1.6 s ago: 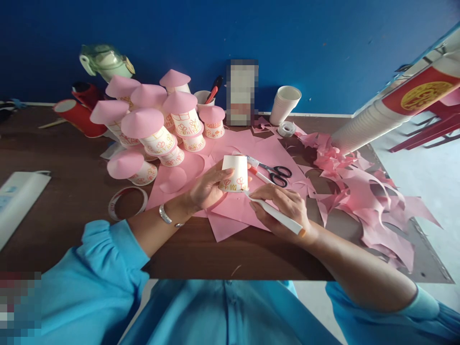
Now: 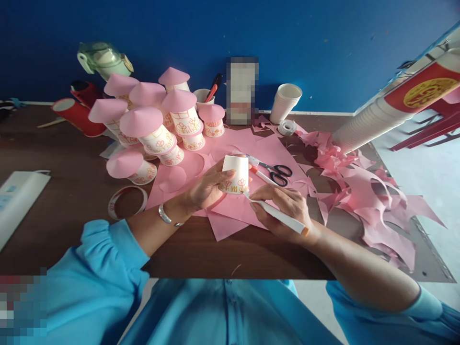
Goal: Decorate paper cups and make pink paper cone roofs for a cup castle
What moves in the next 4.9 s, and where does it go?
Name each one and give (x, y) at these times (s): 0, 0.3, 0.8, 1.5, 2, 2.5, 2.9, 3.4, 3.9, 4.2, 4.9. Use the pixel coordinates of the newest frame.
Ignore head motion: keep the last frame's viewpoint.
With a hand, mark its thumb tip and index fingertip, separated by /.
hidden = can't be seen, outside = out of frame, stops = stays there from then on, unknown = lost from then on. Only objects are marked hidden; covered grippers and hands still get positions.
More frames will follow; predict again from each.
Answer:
left hand: (235, 171)/(246, 156) (234, 169)/(247, 161) (236, 171)/(248, 161) (235, 170)/(248, 162) (232, 164)/(245, 154) (235, 166)/(245, 161) (232, 166)/(247, 160) (230, 163)/(243, 158) (236, 166)/(250, 159) stops

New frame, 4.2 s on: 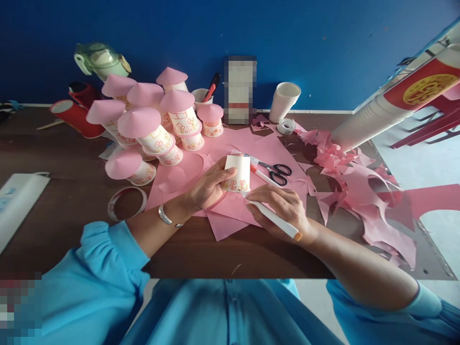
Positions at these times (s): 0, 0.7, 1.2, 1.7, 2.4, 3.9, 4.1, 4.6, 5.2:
white marker with orange end: (273, 218) (279, 217) (274, 218) (276, 216) (278, 214) (284, 208) (284, 208) (284, 211) (276, 215)
right hand: (250, 203)/(246, 202) (255, 202)/(251, 202) (251, 203)/(249, 204) (252, 202)/(251, 204) (255, 199)/(253, 201) (260, 196)/(257, 195) (259, 196)/(258, 195) (258, 196)/(257, 197) (251, 201)/(250, 201)

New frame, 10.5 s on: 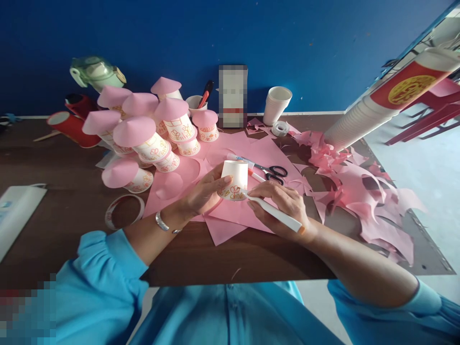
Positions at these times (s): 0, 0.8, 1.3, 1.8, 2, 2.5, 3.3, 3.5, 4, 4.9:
left hand: (234, 177)/(247, 167) (225, 169)/(239, 163) (226, 167)/(242, 163) (227, 168)/(246, 165) (227, 168)/(245, 164) (227, 169)/(243, 163) (229, 171)/(244, 163) (230, 170)/(247, 164) (232, 174)/(248, 168) (239, 181)/(247, 171)

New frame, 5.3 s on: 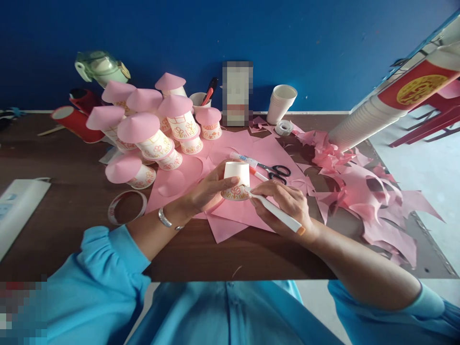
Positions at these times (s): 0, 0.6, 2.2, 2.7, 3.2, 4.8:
left hand: (242, 178)/(250, 167) (234, 171)/(247, 161) (230, 171)/(245, 160) (232, 172)/(242, 160) (232, 173)/(246, 166) (231, 172)/(240, 159)

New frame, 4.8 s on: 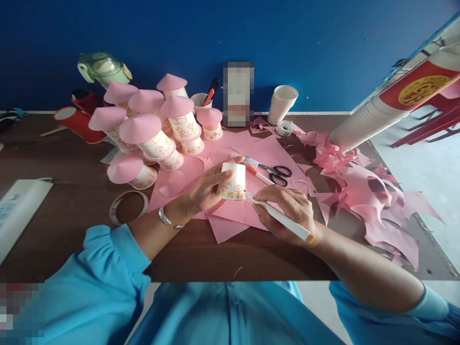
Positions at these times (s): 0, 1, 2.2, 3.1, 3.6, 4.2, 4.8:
left hand: (232, 172)/(241, 159) (234, 173)/(247, 163) (230, 179)/(232, 169) (235, 171)/(247, 164) stops

